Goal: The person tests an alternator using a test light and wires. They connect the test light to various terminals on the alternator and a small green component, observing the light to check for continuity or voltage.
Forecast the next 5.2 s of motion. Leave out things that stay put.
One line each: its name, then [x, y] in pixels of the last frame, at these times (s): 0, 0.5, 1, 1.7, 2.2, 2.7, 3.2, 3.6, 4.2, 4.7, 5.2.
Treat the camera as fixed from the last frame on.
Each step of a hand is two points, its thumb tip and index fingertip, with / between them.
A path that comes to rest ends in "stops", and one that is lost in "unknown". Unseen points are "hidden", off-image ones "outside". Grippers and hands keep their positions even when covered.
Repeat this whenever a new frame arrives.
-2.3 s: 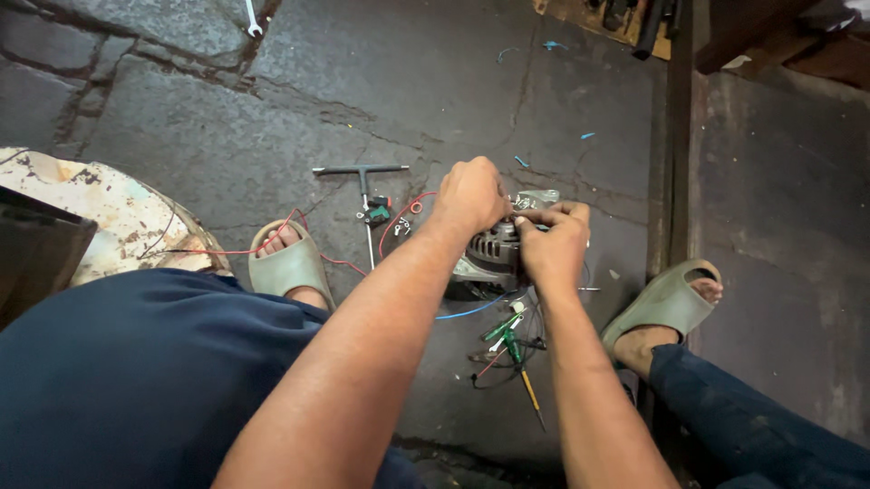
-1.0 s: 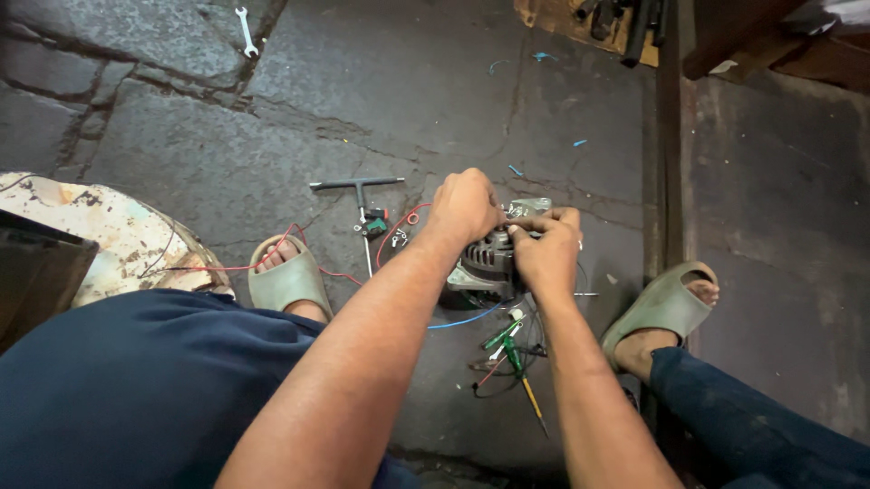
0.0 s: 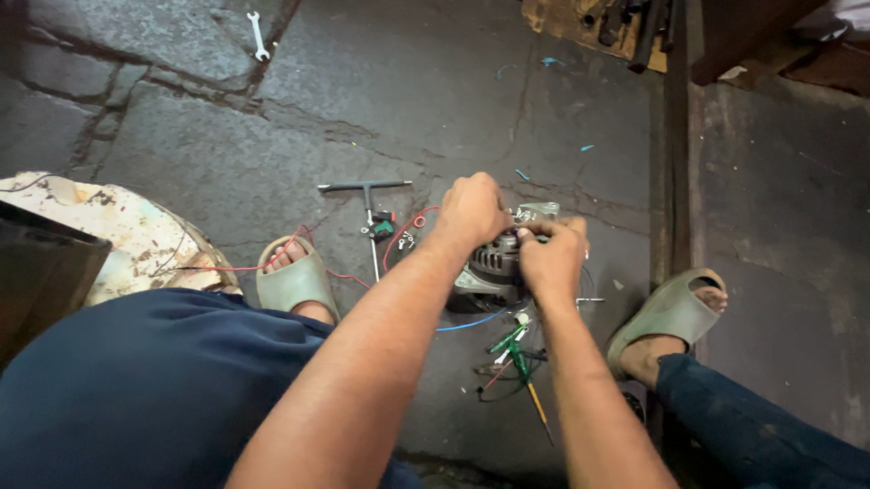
blue wire: [469, 325] [473, 323] [488, 320] [474, 399] stops
red wire: [389, 246] [391, 244] [397, 239] [326, 236] [312, 236] [352, 273] [376, 282] [398, 277] [410, 274] [415, 278] [422, 280]
small metal wire cutter: [487, 369] [487, 369] [487, 369] [487, 369] [482, 368] [456, 367] [482, 331] [497, 355] [516, 338] [535, 348] [537, 346]
left hand: [504, 215]/[502, 208] [505, 215]/[502, 207] [507, 221]/[500, 209] [500, 225]/[492, 215] [494, 225]/[488, 217] [499, 207]/[487, 202] [460, 298]/[462, 303] [475, 309]/[474, 313] [480, 305]/[475, 303] [489, 310]/[484, 309] [499, 313]/[492, 311]
right hand: [522, 232]/[526, 225] [523, 230]/[528, 222] [587, 295]/[586, 293] [496, 389]/[508, 397] [479, 369]/[487, 364] [463, 375]/[465, 366] [475, 343]/[469, 335] [475, 365]/[483, 359] [528, 333]/[519, 308] [523, 343]/[553, 302] [523, 346]/[554, 303]

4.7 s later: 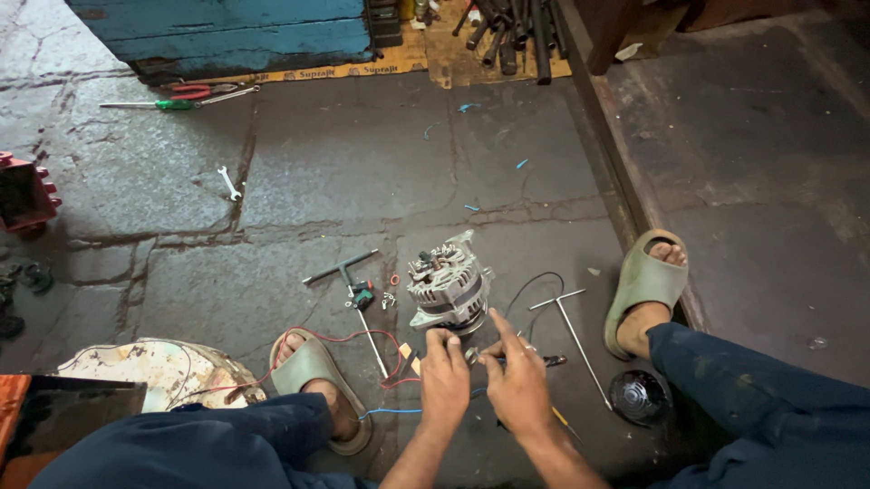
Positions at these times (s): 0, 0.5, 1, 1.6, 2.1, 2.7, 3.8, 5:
test light with amber bulb: [553, 361] [553, 361] [553, 361] [553, 361] [553, 361] [542, 357] [544, 272] [489, 255]
blue wire: [397, 410] [397, 410] [397, 410] [397, 410] [444, 382] [450, 389] [425, 387] [425, 387]
red wire: [379, 333] [381, 332] [376, 332] [373, 331] [365, 332] [364, 325] [322, 321] [314, 318]
left hand: [453, 337]/[452, 337] [458, 336]/[454, 337] [460, 336]/[457, 335] [459, 336]/[457, 335] [426, 355]/[415, 357] [434, 372]/[418, 367] [424, 259]/[418, 256] [423, 263]/[418, 255]
right hand: [483, 356]/[492, 310] [483, 358]/[489, 311] [484, 359]/[485, 319] [480, 359]/[485, 320] [521, 399]/[523, 408] [522, 362]/[518, 371] [478, 268]/[481, 267] [440, 261]/[444, 255]

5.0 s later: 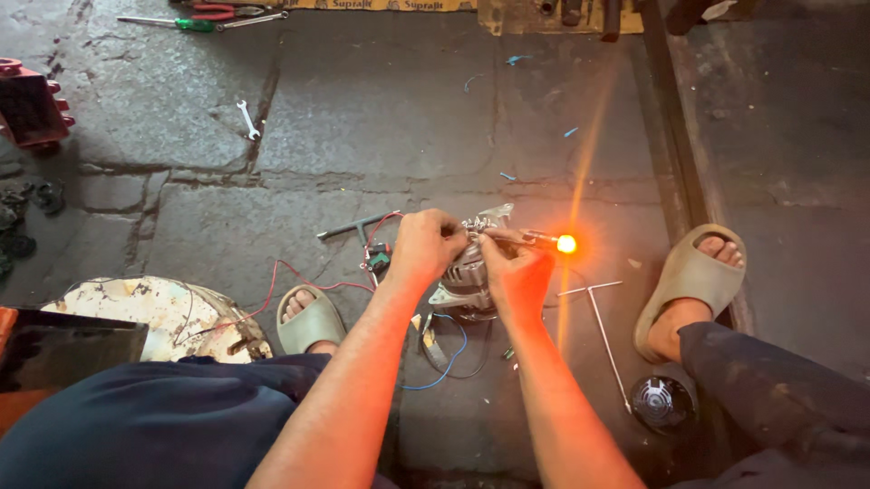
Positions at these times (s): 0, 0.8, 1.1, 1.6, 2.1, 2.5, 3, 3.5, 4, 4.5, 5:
test light with amber bulb: [546, 240] [544, 245] [548, 227] [532, 212] [536, 212] [554, 215] [537, 233] [570, 227] [598, 226] [605, 241] [570, 228]
right hand: [483, 237]/[488, 231] [484, 238]/[488, 232] [491, 240]/[496, 234] [485, 240]/[492, 234] [484, 239]/[491, 233] [491, 237]/[496, 233] [480, 237]/[481, 234] [489, 235]/[492, 232] [507, 229]/[511, 228] [522, 222]/[527, 220] [503, 221]/[508, 217]

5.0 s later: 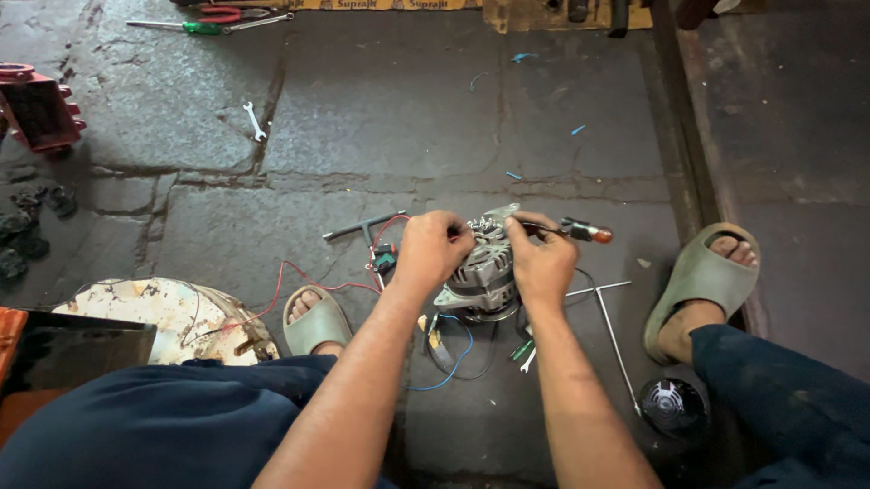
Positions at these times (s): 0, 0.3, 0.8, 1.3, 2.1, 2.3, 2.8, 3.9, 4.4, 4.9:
test light with amber bulb: [583, 231] [582, 225] [625, 230] [629, 206] [659, 250] [651, 247] [655, 249] [642, 248] [624, 247] [639, 245]
red wire: [349, 284] [349, 284] [352, 283] [367, 292] [362, 295] [352, 302] [397, 284] stops
left hand: [468, 232]/[463, 226] [468, 233]/[462, 228] [426, 233]/[421, 230] [422, 247]/[423, 246] [419, 250]/[419, 250] [459, 273]/[454, 273] [500, 288]/[494, 282] [502, 283]/[496, 271] stops
right hand: [511, 221]/[516, 216] [511, 221]/[514, 216] [554, 212]/[556, 207] [553, 215]/[555, 206] [568, 241]/[572, 233] [560, 241]/[563, 234] [564, 243]/[568, 236] [551, 262]/[555, 258] [545, 257]/[549, 255] [544, 254]/[547, 250]

